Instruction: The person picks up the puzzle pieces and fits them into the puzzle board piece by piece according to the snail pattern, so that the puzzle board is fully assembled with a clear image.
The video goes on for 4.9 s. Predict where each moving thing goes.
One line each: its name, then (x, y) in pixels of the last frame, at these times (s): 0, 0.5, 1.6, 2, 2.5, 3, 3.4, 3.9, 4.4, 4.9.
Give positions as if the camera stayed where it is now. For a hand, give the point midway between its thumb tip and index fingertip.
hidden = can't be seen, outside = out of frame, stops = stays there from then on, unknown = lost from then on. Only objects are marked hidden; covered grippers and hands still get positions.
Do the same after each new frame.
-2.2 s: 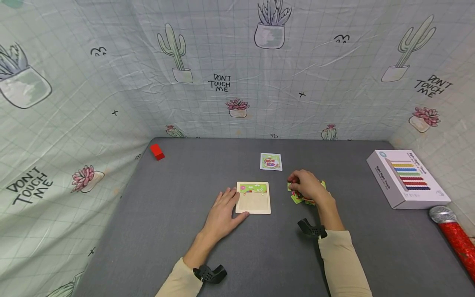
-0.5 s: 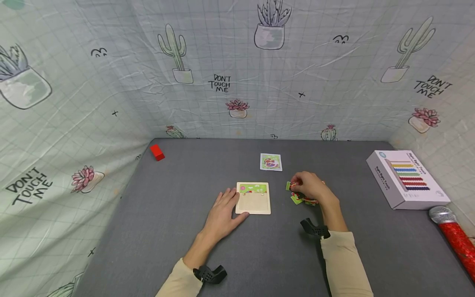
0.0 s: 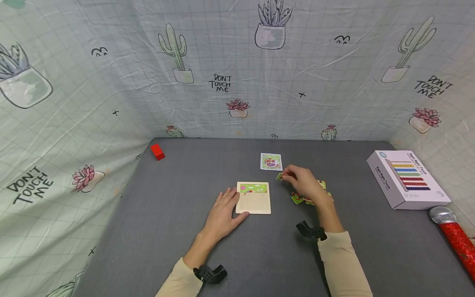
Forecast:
green and red puzzle edge piece: (281, 177) (262, 178) (244, 194) stops
right hand: (281, 178) (264, 180) (245, 194) stops

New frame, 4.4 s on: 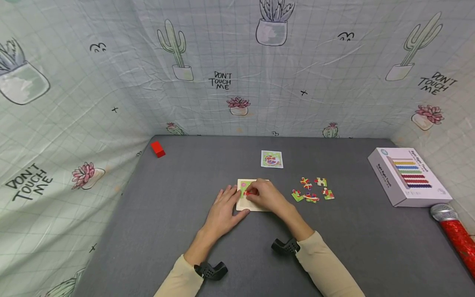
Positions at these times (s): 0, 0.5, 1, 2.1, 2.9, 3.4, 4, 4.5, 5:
right hand: (246, 195) (245, 195) (247, 194) (288, 173) (303, 175) (306, 180) (306, 183) (307, 181) (306, 178)

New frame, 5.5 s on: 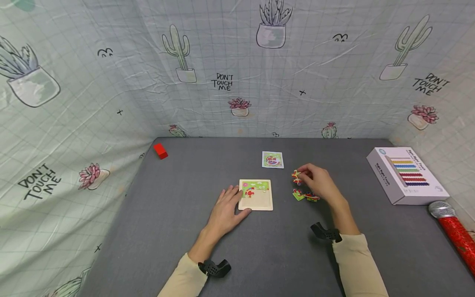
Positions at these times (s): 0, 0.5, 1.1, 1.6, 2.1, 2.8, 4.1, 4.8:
red and orange puzzle center piece: (297, 177) (287, 178) (270, 182) (258, 190) stops
right hand: (298, 175) (287, 176) (271, 180) (260, 187) (257, 190) (255, 193) stops

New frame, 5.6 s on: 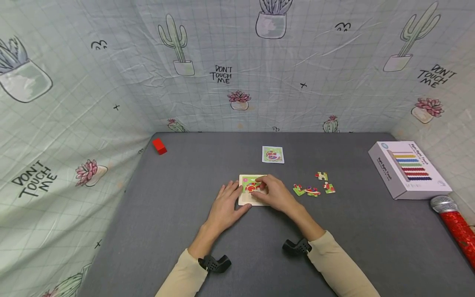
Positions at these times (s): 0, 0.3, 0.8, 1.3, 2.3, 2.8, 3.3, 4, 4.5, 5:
green, cream and red puzzle edge piece: (321, 176) (321, 176) (321, 176) (321, 176) (321, 176) (321, 176) (323, 177) (324, 175) (323, 166) (309, 163)
right hand: (252, 188) (254, 187) (265, 178) (285, 169) (316, 162) (324, 167) (324, 174) (328, 175) (325, 166) (311, 164)

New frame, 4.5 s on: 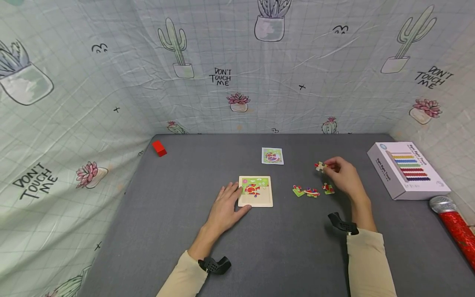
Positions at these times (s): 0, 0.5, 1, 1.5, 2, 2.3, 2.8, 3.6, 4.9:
green, cream and red puzzle edge piece: (321, 167) (307, 164) (288, 170) (274, 180) (265, 187) stops
right hand: (324, 167) (310, 165) (291, 171) (276, 179) (267, 186) (266, 187) (265, 188) (265, 192) (280, 189)

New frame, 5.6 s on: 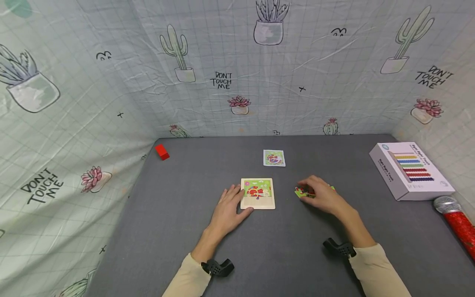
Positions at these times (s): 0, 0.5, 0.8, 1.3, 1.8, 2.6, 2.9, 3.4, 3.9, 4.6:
mostly green puzzle corner piece: (300, 193) (299, 193) (297, 193) (295, 191) (279, 188) (258, 189) (254, 192) (249, 199) stops
right hand: (299, 192) (296, 191) (294, 193) (292, 189) (278, 188) (257, 187) (254, 190) (248, 196) (248, 198) (247, 201)

